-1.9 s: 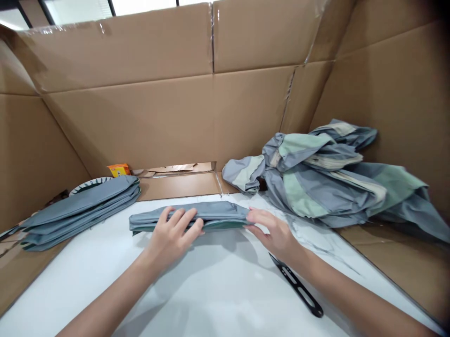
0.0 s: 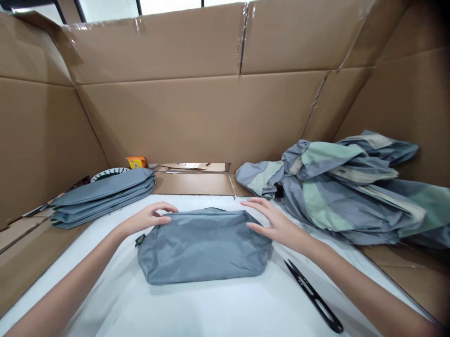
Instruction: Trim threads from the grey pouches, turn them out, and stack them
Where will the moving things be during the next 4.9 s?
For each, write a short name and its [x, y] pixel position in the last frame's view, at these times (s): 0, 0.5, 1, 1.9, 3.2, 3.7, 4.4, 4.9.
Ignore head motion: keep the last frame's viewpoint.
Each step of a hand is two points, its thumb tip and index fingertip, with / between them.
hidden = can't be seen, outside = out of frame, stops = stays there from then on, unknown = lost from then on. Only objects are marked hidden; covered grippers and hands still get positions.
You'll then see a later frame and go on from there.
blue-grey pouch with green zipper: [205, 246] [205, 253] [203, 267] [190, 282] [208, 262] [201, 262] [213, 248] [219, 254]
left hand: [172, 218]/[178, 212] [173, 222]/[170, 231] [173, 227]/[157, 236] [179, 239]/[183, 251] [197, 229]/[186, 241] [192, 232]/[202, 226] [188, 261]/[198, 252] [182, 220]/[182, 226]
right hand: [250, 224]/[241, 208] [246, 220]/[234, 216] [232, 228]/[240, 234] [238, 257]/[231, 251] [253, 223]/[250, 227] [248, 214]/[241, 209] [250, 216]/[243, 219] [259, 245]/[239, 256]

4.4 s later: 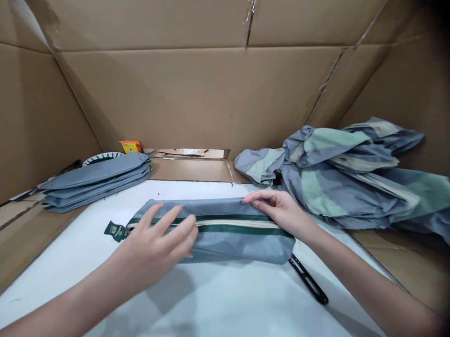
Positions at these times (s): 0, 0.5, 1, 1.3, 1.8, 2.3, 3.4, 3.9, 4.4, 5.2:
blue-grey pouch with green zipper: [211, 231] [218, 237] [211, 238] [209, 238] [203, 240] [203, 229] [215, 212] [205, 213] [208, 201] [213, 215]
left hand: [186, 244]/[196, 235] [180, 205]/[180, 211] [183, 205]/[173, 216] [180, 208]/[176, 218] [178, 210]/[182, 204] [173, 205]/[174, 204] [165, 221]/[165, 211] [167, 234]/[160, 217] [167, 241]/[146, 208] [169, 240]/[176, 229]
right hand: [250, 202]/[242, 204] [260, 229]/[238, 239] [265, 247]/[243, 224] [257, 229]/[255, 238] [248, 221]/[251, 226] [255, 218]/[258, 224] [264, 208]/[254, 205] [214, 225]/[198, 220] [161, 244]/[148, 246] [145, 238]/[155, 250]

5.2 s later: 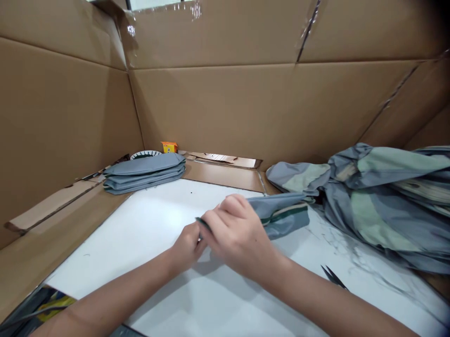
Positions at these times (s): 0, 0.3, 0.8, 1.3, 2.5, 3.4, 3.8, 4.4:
blue-grey pouch with green zipper: [264, 215] [260, 205] [269, 215] [233, 199] [239, 206] [239, 208] [228, 205] [234, 209]
left hand: [213, 233]/[219, 224] [208, 228]/[219, 211] [210, 225]/[220, 222] [180, 200]/[185, 201] [195, 213]/[215, 212] [202, 219]/[217, 213] [187, 211]/[200, 205] [188, 223]/[192, 214]
right hand: [207, 222]/[214, 235] [233, 199]/[243, 214] [224, 214]/[233, 228] [271, 189]/[277, 205] [260, 202]/[267, 215] [250, 225]/[246, 222] [264, 227]/[255, 206] [280, 219]/[264, 220]

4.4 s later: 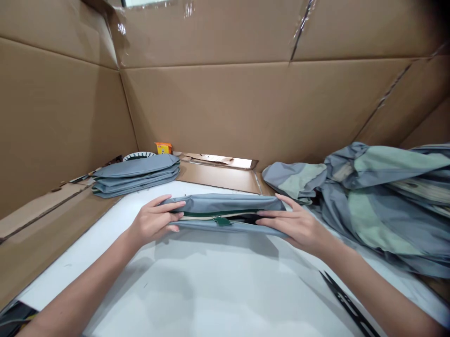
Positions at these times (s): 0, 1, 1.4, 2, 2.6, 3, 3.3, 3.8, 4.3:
blue-grey pouch with green zipper: [226, 213] [224, 228] [227, 226] [221, 234] [213, 231] [223, 242] [229, 229] [130, 148] [132, 161]
left hand: [177, 228]/[182, 219] [170, 218]/[167, 222] [168, 218]/[175, 212] [197, 240]/[183, 229] [196, 236]/[188, 223] [191, 228]/[188, 234] [183, 214]/[185, 220] [123, 160]/[131, 158] [130, 173]/[130, 169]
right hand: [274, 223]/[258, 224] [279, 246]/[264, 237] [279, 228]/[262, 231] unknown

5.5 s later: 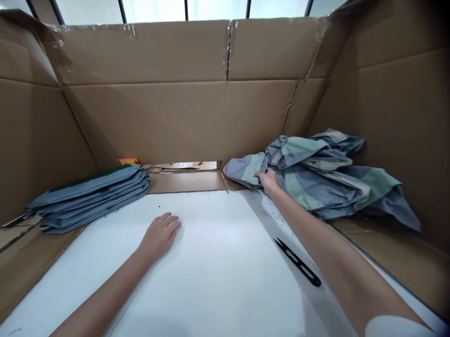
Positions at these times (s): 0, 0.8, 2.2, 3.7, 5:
inside-out grey pouch with mint panel: [245, 169] [201, 264] [189, 228] [218, 239] [213, 233]
left hand: [173, 227]/[181, 225] [186, 209]/[180, 216] [148, 202]/[150, 211] [187, 256]/[189, 254] [149, 234]/[148, 243]
right hand: [250, 167]/[250, 165] [248, 225]/[234, 208] [227, 213]/[231, 206] [245, 244]/[234, 233] [262, 209]/[260, 216]

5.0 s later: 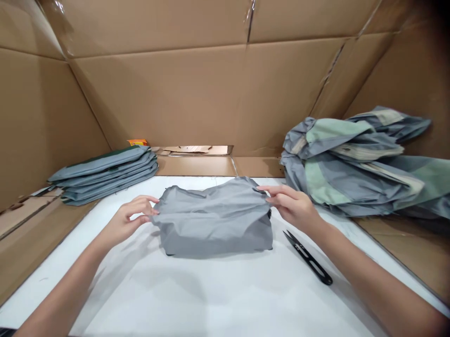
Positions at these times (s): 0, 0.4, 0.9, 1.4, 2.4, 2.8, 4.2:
inside-out grey pouch with mint panel: [214, 218] [215, 220] [211, 215] [215, 212] [215, 216] [212, 208] [210, 211]
black thread snips: [309, 257] [309, 257] [309, 257] [309, 257] [222, 234] [197, 227] [211, 225]
left hand: [150, 213]/[150, 221] [202, 228]/[184, 221] [196, 221]/[192, 230] [186, 220]/[189, 229] [184, 214]/[183, 222] [183, 212]/[183, 220] unknown
right hand: [273, 197]/[269, 205] [265, 223]/[250, 221] [244, 239]/[237, 231] [285, 225]/[278, 208] unknown

